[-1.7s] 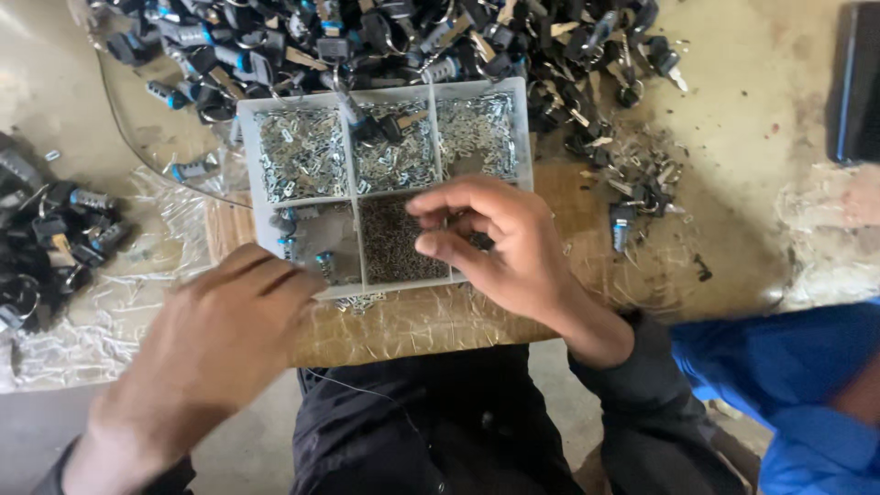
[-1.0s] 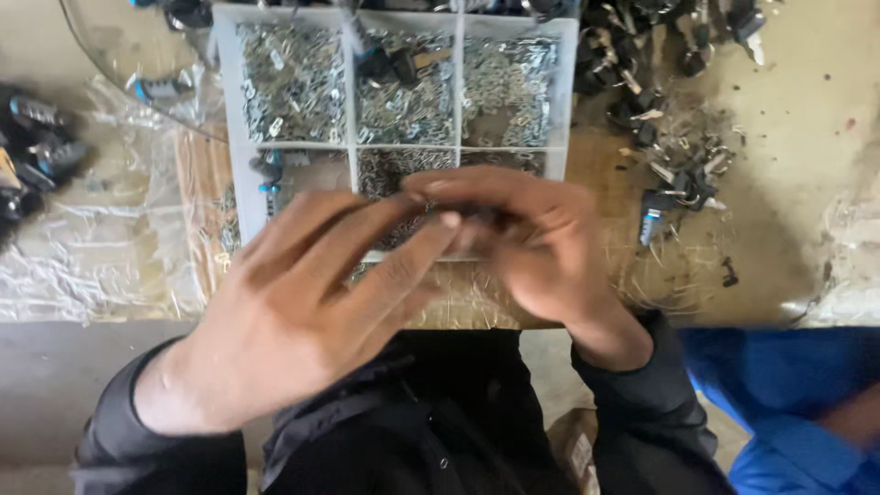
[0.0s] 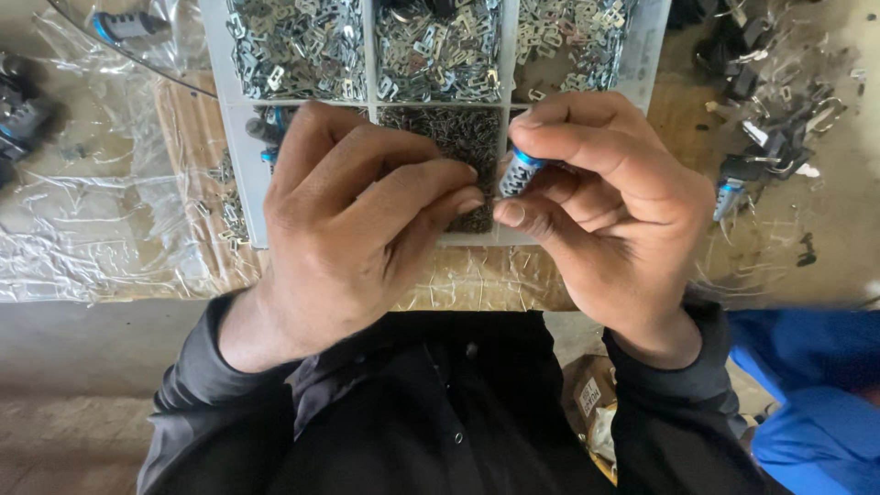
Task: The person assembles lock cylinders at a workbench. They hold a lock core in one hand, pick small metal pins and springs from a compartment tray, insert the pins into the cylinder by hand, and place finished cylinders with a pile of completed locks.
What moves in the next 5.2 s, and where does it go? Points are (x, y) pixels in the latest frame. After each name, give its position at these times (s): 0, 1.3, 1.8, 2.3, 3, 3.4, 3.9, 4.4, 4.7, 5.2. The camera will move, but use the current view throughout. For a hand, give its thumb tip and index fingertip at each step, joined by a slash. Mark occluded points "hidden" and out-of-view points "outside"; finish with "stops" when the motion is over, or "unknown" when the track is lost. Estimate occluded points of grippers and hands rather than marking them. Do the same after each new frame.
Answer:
grey lock core with blue cap: (518, 173) (495, 177) (494, 199) (491, 195) (491, 169) (481, 152) (470, 191) (494, 201) (496, 206) (485, 211)
left hand: (462, 189)/(452, 168) (448, 191)/(451, 170) (474, 195)/(465, 182) (482, 215)/(461, 196) (459, 178)/(458, 152) (448, 177)/(457, 151) (456, 189)/(456, 157) (458, 191)/(453, 160) (458, 213)/(441, 194) (474, 223)/(445, 194)
right hand: (504, 205)/(527, 131) (498, 203)/(519, 142) (490, 217)/(510, 188) (492, 208)/(507, 182) (493, 203)/(509, 142) (481, 196)/(493, 129) (478, 229)/(495, 166) (495, 217)/(518, 169) (490, 216)/(520, 182) (482, 220)/(500, 205)

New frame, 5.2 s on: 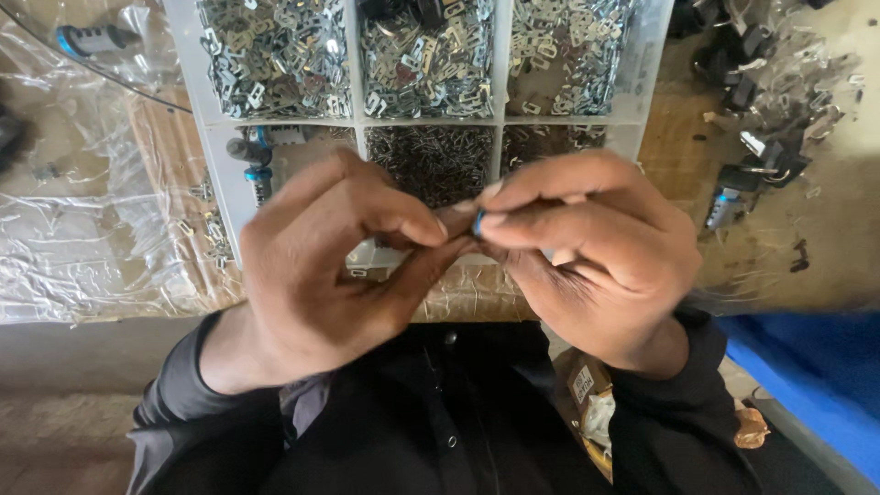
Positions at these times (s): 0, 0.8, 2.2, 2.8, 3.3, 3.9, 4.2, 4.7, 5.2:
grey lock core with blue cap: (478, 226) (498, 209) (495, 201) (500, 220) (504, 198) (511, 212) (505, 210) (500, 225) (508, 233)
left hand: (467, 243)/(437, 218) (464, 222)/(439, 202) (444, 191)/(431, 164) (463, 226)/(424, 225) (452, 199)/(438, 188) (468, 230)/(444, 209) (464, 216)/(451, 193) (459, 237)/(440, 201) (470, 257)/(452, 223)
right hand: (475, 239)/(494, 226) (492, 233)/(523, 180) (492, 217)/(513, 176) (487, 240)/(518, 204) (490, 220)/(512, 178) (495, 233)/(529, 192) (500, 225)/(526, 185) (493, 241)/(520, 204) (484, 243)/(523, 221)

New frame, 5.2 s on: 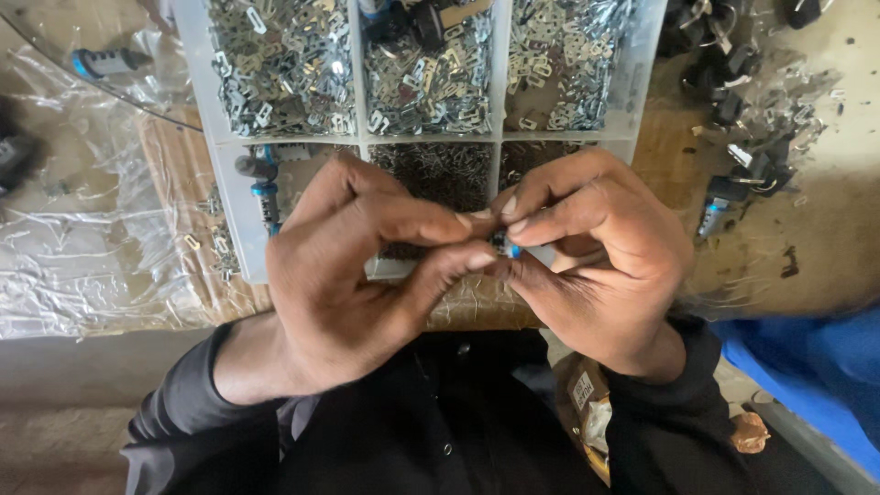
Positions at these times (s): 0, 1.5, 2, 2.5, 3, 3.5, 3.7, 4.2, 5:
grey lock core with blue cap: (506, 243) (589, 372) (753, 387) (751, 381) (701, 331) (528, 401) (486, 400) (470, 399) (475, 423)
pair of black-headed keys on a ring: hidden hidden (688, 399) (596, 378) (603, 311) stops
left hand: (469, 267)/(451, 234) (560, 220)/(579, 198) (674, 440)/(681, 427) (562, 401)/(576, 391) (463, 342)/(489, 338) (390, 345)/(405, 337) (390, 333)/(406, 302) (422, 327)/(424, 293) (435, 412)/(458, 401)
right hand: (482, 253)/(519, 232) (571, 391)/(612, 368) (714, 392)/(787, 379) (713, 396)/(800, 374) (662, 350)/(739, 316) (521, 432)/(543, 388) (485, 419)/(495, 381) (462, 433)/(482, 381) (482, 438)/(486, 398)

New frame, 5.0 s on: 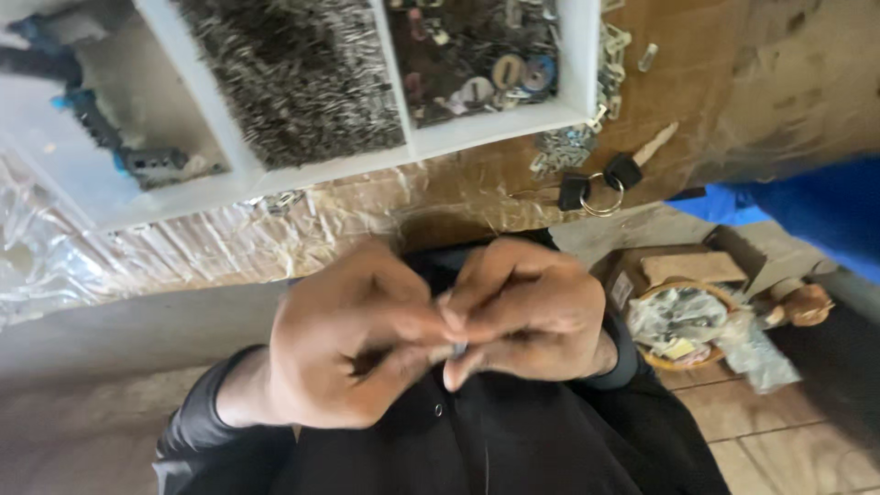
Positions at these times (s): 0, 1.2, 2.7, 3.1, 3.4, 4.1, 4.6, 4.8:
grey lock core with blue cap: (458, 346) (537, 339) (507, 307) (511, 286) (436, 291) (397, 300) (399, 311) (409, 319)
left hand: (416, 340)/(432, 325) (435, 264)/(440, 243) (308, 276)/(317, 262) (495, 314)/(496, 301) (409, 344)/(404, 315) (287, 258)/(226, 216) (300, 260)/(239, 213) (289, 277)/(275, 254)
right hand: (470, 361)/(466, 316) (531, 377)/(548, 318) (494, 354)/(520, 279) (516, 328)/(522, 274) (454, 340)/(455, 287) (411, 349)/(399, 275) (418, 363)/(402, 289) (419, 361)/(406, 293)

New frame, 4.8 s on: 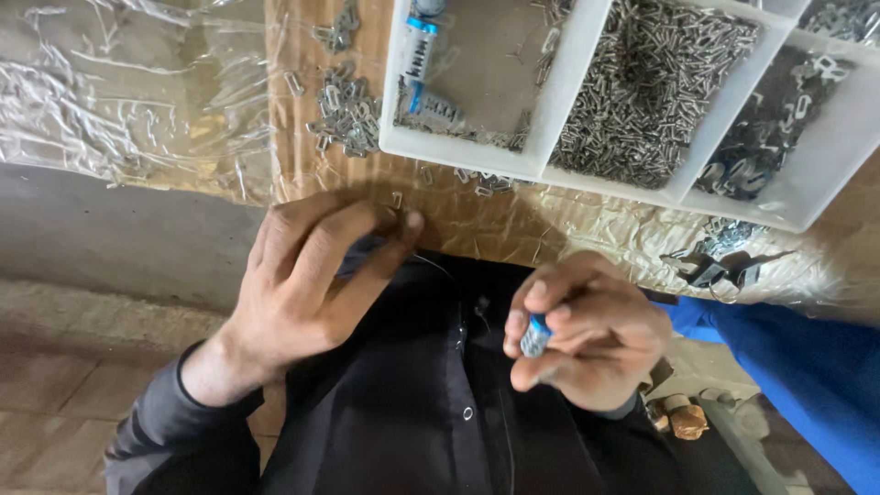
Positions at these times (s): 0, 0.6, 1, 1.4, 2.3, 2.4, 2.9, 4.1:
grey lock core with blue cap: (535, 336) (538, 317) (511, 330) (471, 320) (572, 339) (568, 332) (528, 343) (566, 370)
left hand: (388, 252)/(402, 229) (472, 326)/(497, 319) (512, 329)/(521, 321) (426, 306)/(432, 271) (580, 354)/(599, 342) (561, 366)/(585, 354) (385, 240)/(377, 187) (551, 362)/(592, 336)
right hand: (521, 376)/(553, 314) (531, 356)/(560, 300) (506, 372)/(528, 313) (473, 360)/(479, 297) (557, 378)/(582, 328) (561, 377)/(575, 327) (520, 386)/(538, 327) (560, 410)/(581, 357)

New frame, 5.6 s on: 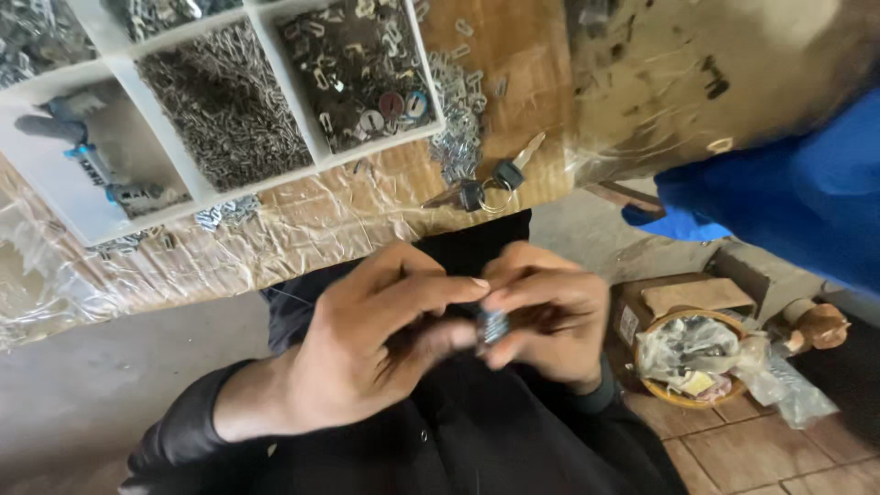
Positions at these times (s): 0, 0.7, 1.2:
grey lock core with blue cap: (491, 323) (356, 323) (403, 309)
pair of black-headed keys on a ring: (491, 187) (249, 379) (294, 330)
left hand: (463, 326)/(463, 285) (301, 350)/(273, 332) (339, 326)/(316, 296)
right hand: (499, 359)/(496, 305) (379, 320)/(355, 279) (423, 305)/(412, 252)

